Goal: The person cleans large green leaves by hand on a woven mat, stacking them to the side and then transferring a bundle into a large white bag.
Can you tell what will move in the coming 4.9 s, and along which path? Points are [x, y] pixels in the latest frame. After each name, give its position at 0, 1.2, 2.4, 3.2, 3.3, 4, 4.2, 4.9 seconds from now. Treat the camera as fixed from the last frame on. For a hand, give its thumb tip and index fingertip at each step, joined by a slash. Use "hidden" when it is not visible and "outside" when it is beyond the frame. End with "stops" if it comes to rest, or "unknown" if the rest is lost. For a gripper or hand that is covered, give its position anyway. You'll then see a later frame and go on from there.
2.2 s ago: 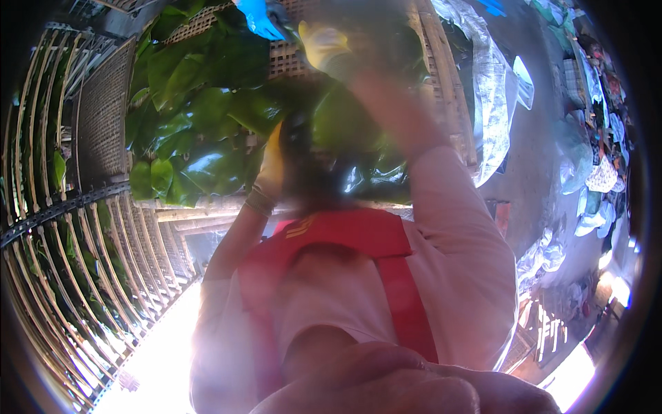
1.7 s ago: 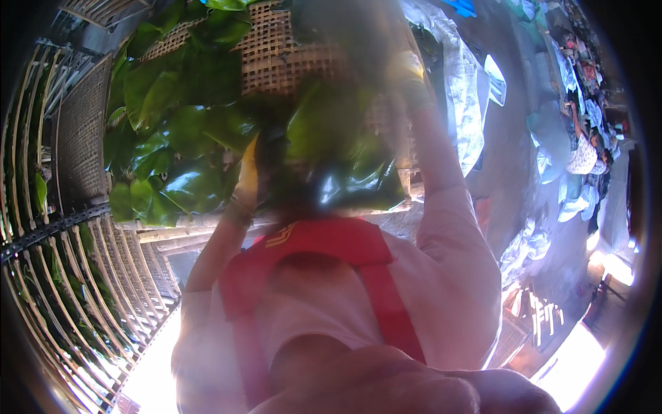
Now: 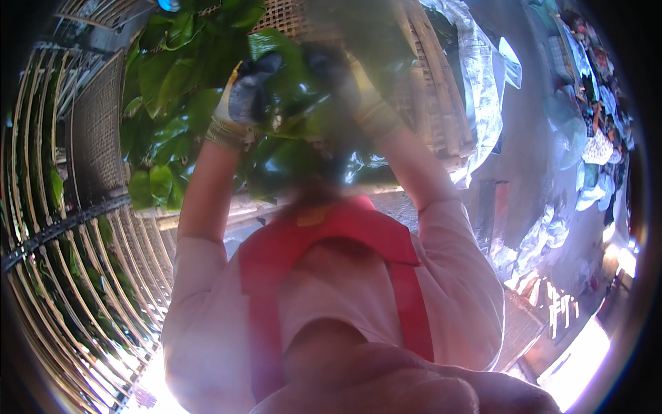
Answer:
large green leaf: [290, 72] [353, 101] [340, 119] [345, 103] [345, 103] [345, 103] [345, 103] hidden
large bright green leaf: hidden hidden [300, 70] [296, 54] [293, 61] [274, 95] [275, 91] hidden
large green leaf: hidden hidden hidden hidden hidden [290, 33] [298, 36] [323, 74]
left hand: [244, 65]/[274, 56] [346, 47]/[358, 40] [260, 72]/[266, 54] [260, 60]/[265, 36] [258, 71]/[263, 44] [241, 112]/[226, 78] [242, 111]/[229, 73] [269, 84]/[271, 68]
right hand: [329, 54]/[314, 45] [380, 15]/[376, 3] [376, 108]/[369, 94] [396, 42]/[395, 28] [382, 35]/[382, 22] [380, 23]/[383, 19] [342, 47]/[344, 29] [399, 87]/[387, 69]

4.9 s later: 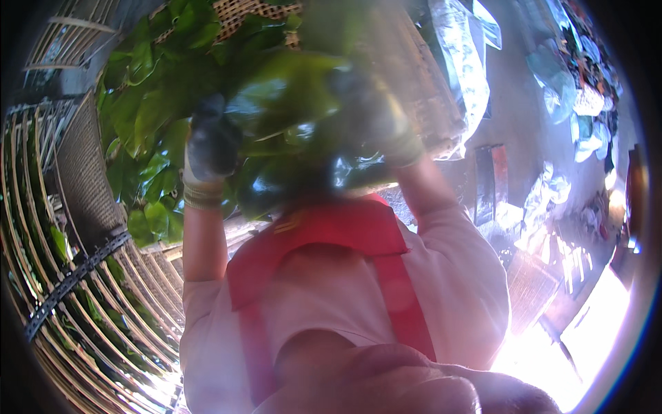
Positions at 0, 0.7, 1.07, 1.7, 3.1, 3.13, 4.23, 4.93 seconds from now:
large green leaf: [288, 91] [340, 99] [315, 109] [315, 109] hidden hidden hidden hidden
dark green leaf: hidden [468, 88] [420, 91] [392, 77] hidden hidden hidden hidden
left hand: [235, 111]/[234, 90] [318, 98]/[321, 89] [277, 109]/[276, 83] [272, 106]/[271, 81] [302, 26]/[307, 11] [303, 20]/[312, 7] [259, 235]/[263, 220] [244, 235]/[253, 225]
right hand: [373, 85]/[357, 68] [459, 106]/[456, 89] [424, 109]/[425, 99] [349, 79]/[346, 78] outside outside [430, 80]/[421, 71] [434, 74]/[432, 75]

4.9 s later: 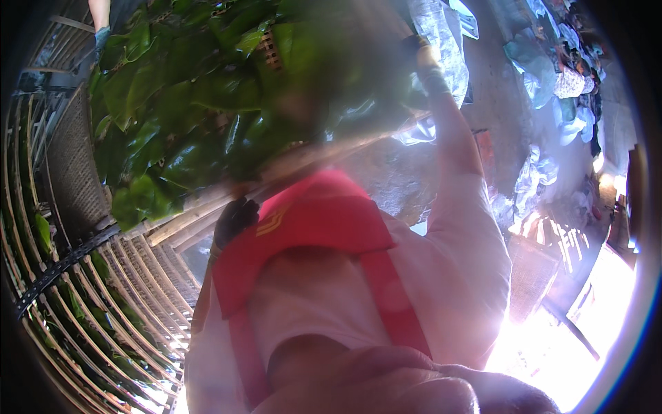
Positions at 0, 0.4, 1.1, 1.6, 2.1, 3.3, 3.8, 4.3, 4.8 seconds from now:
woven bamboo tray: [248, 72] [242, 77] [219, 84] [183, 82] [105, 127] [82, 151] [66, 174] [51, 206] hidden
left hand: [232, 208]/[241, 199] [230, 206]/[240, 202] [248, 193]/[253, 194] [217, 199]/[214, 201] [125, 221]/[125, 217] [96, 231]/[94, 228] [109, 255]/[103, 247] [185, 286]/[177, 279] [165, 255]/[160, 245]
right hand: [407, 43]/[406, 46] [360, 41]/[359, 33] [393, 77]/[390, 66] [389, 69]/[387, 57] [289, 91]/[285, 75] [142, 125]/[141, 132] [91, 187]/[94, 194] [76, 229]/[81, 232] [97, 186]/[98, 188]

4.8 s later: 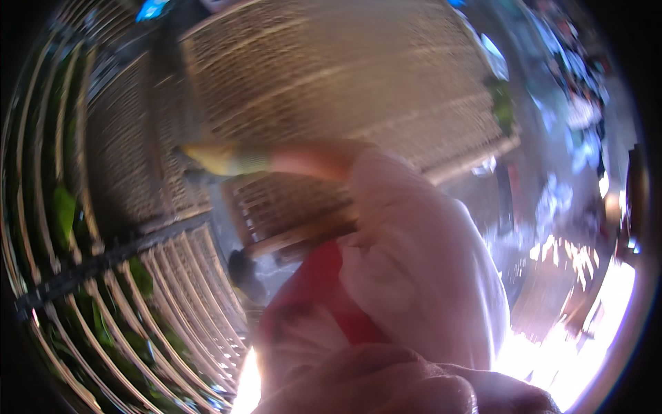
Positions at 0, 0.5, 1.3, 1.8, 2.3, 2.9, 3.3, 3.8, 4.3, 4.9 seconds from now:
small crumpled green leaf: [501, 103] [500, 123] [464, 122] [394, 152] [350, 180] [261, 209] [244, 192] [251, 196] stops
left hand: [245, 265]/[237, 252] [335, 183]/[333, 164] [464, 114]/[468, 110] [389, 135]/[395, 123] [312, 202]/[304, 184] [246, 237]/[241, 229] [278, 236]/[263, 221] [413, 153]/[409, 136] [510, 149]/[488, 127] [520, 108]/[521, 100]
right hand: [183, 151]/[176, 156] [495, 130]/[502, 120] [465, 150]/[468, 139] [418, 151]/[410, 135] [374, 186]/[351, 170] [244, 180]/[242, 170] [261, 204]/[258, 203] [471, 179]/[468, 163] [519, 173]/[519, 166] [504, 163]/[503, 158]

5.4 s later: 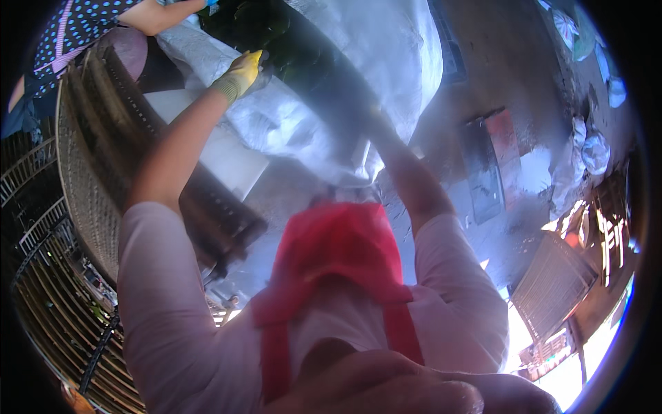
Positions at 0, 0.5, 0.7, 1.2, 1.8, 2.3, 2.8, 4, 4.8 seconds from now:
bunch of green leaves: hidden [330, 69] [330, 69] [318, 72] [329, 89] [194, 142] [79, 234] hidden [108, 254]
bunch of green leaves: hidden hidden hidden hidden hidden hidden hidden [333, 89] [99, 212]
left hand: [265, 71]/[261, 58] [245, 51]/[250, 49] [240, 49]/[253, 46] [274, 53]/[283, 48] [306, 68]/[311, 61] [200, 63]/[198, 41] [91, 263]/[87, 250] [322, 85]/[331, 83] [117, 292]/[105, 282]
right hand: [340, 97]/[337, 93] [341, 74]/[338, 70] [337, 73]/[333, 68] [311, 58]/[303, 54] [345, 81]/[333, 75] [303, 46]/[275, 44] [87, 128]/[83, 145] [333, 93]/[336, 87] [95, 237]/[73, 232]

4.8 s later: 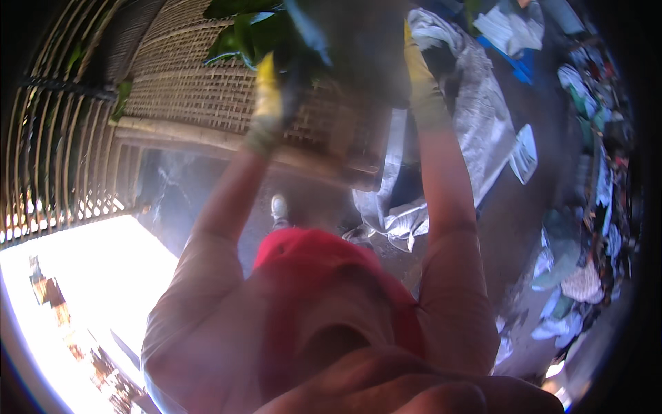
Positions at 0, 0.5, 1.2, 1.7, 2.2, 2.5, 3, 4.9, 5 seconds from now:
bunch of green leaves: [346, 36] [317, 19] [317, 19] hidden hidden hidden hidden hidden hidden
glossy green leaf: hidden [406, 81] [143, 106] [139, 53] stops
large dark green leaf: hidden hidden hidden hidden [216, 1] outside [149, 57] [127, 84] [127, 84]
left hand: [305, 70]/[305, 51] [190, 131]/[196, 118] [136, 121]/[138, 107] [126, 66]/[132, 59] [129, 79]/[131, 68] [126, 70]/[142, 57] [155, 78]/[156, 61] [152, 84]/[166, 77] [152, 85]/[166, 78]
right hand: [387, 56]/[385, 26] [422, 52]/[401, 46] [138, 89]/[137, 85] [147, 30]/[150, 26] [196, 38]/[195, 21] [246, 10]/outside [185, 45]/[184, 38] [160, 111]/[160, 94] [158, 119]/[158, 101]

